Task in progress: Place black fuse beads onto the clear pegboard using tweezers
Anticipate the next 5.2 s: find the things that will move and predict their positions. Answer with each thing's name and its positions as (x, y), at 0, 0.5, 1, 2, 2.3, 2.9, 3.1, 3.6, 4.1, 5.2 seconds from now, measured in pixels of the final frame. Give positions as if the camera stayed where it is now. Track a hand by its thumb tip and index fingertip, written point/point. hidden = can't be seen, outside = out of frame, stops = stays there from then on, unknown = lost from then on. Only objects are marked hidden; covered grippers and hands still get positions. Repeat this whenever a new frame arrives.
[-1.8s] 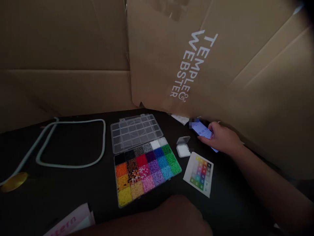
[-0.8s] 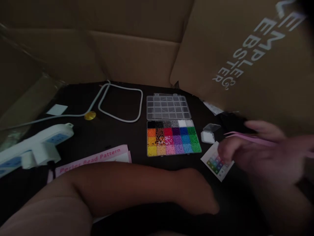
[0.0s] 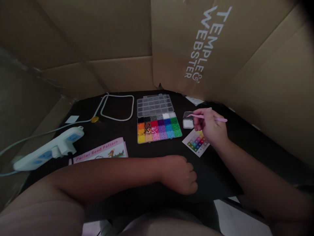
pink tweezers: (207, 118) (205, 129) (203, 128) (226, 130) (213, 130) hidden hidden hidden hidden (187, 95)
pink Perler bead pattern booklet: (100, 155) (102, 168) (114, 168) (114, 154) stops
left hand: (193, 184)/(186, 184) (120, 186)/(118, 165) (125, 191)/(128, 176) (108, 171)/(111, 165) (107, 171)/(109, 163) (111, 141)/(112, 136) (131, 105)/(128, 102) (146, 90)/(143, 89) (146, 91)/(144, 90) (151, 98)/(149, 95)
right hand: (208, 107)/(195, 114) (199, 120)/(188, 124) (196, 121)/(188, 124) (211, 128)/(210, 123) (199, 133)/(200, 125) (169, 104)/(167, 100) (163, 108)/(165, 104) (164, 105)/(164, 101) (165, 103)/(167, 99) (175, 101)/(184, 96)

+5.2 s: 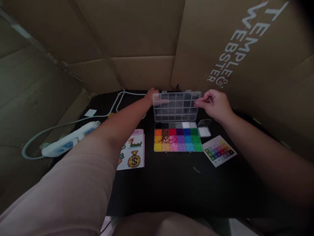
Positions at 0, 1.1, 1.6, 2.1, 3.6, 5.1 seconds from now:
clear lidded organizer box of colored beads: (177, 129) (179, 130) (179, 130) (179, 130) (179, 128) (178, 121)
clear square pegboard: hidden (173, 106) (173, 105) (172, 101) (118, 93) (179, 174)
left hand: (166, 97)/(164, 94) (167, 103)/(167, 98) (164, 118)/(170, 99) (163, 111)/(168, 98) (116, 104)/(110, 97) (161, 210)/(168, 178)
right hand: (194, 104)/(205, 100) (198, 104)/(207, 102) (197, 105)/(207, 103) (198, 104)/(207, 102) (189, 105)/(192, 102) (184, 101)/(186, 99)

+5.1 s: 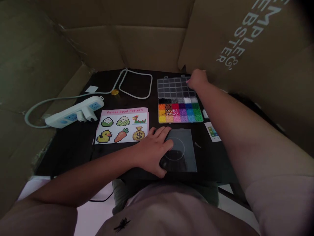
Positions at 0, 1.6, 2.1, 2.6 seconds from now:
clear square pegboard: (178, 150) (176, 143) stops
left hand: (163, 174)/(169, 149) (188, 183)/(189, 161) (185, 176)/(185, 165) (180, 168)/(179, 160)

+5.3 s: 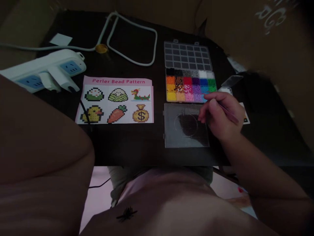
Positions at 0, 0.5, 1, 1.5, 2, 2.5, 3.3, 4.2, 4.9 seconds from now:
pink tweezers: (225, 110) (218, 109) (216, 100) (214, 104) (212, 102) (222, 89) (214, 93) (226, 86) (242, 86)
pink Perler bead pattern booklet: (118, 100) (118, 100) (118, 100) (116, 104) (127, 109) stops
right hand: (210, 101)/(204, 99) (206, 102)/(200, 99) (205, 96)/(197, 94) (201, 100)/(194, 99) (204, 96)/(196, 97) (215, 84)/(202, 85) (210, 88)/(196, 94) (216, 80)/(210, 80) (229, 77)/(222, 77)

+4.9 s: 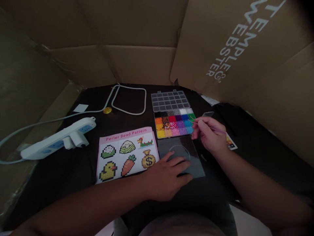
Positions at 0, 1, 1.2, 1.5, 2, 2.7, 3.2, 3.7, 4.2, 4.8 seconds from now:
pink tweezers: (210, 127) (201, 134) (200, 134) (199, 136) (200, 135) (211, 129) (208, 127) (208, 129) (208, 124) (222, 120)
left hand: (182, 184)/(191, 178) (173, 169)/(166, 146) (172, 169)/(165, 146) (171, 168)/(165, 144) (171, 168)/(166, 145) (179, 196)/(185, 175) (177, 188)/(183, 176) stops
right hand: (199, 122)/(195, 121) (192, 134)/(188, 128) (191, 134)/(188, 129) (190, 135)/(186, 130) (191, 135)/(188, 131) (211, 122)/(198, 120) (207, 120)/(198, 124) (199, 124)/(198, 126) (203, 120)/(199, 121) (215, 113)/(213, 113)

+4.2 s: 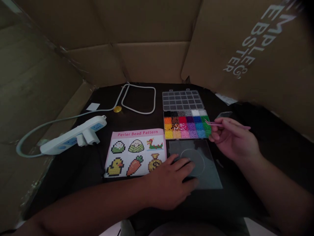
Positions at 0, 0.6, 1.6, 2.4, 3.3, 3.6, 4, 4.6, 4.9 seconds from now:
pink tweezers: (228, 125) (246, 121) (244, 119) (195, 129) (188, 130) (189, 128) (185, 128) stops
right hand: (222, 121)/(217, 122) (238, 113)/(235, 114) (229, 115)/(231, 112) (182, 128)/(180, 127) (178, 131)/(179, 131) (178, 128)/(180, 127) (174, 127)/(175, 126) stops

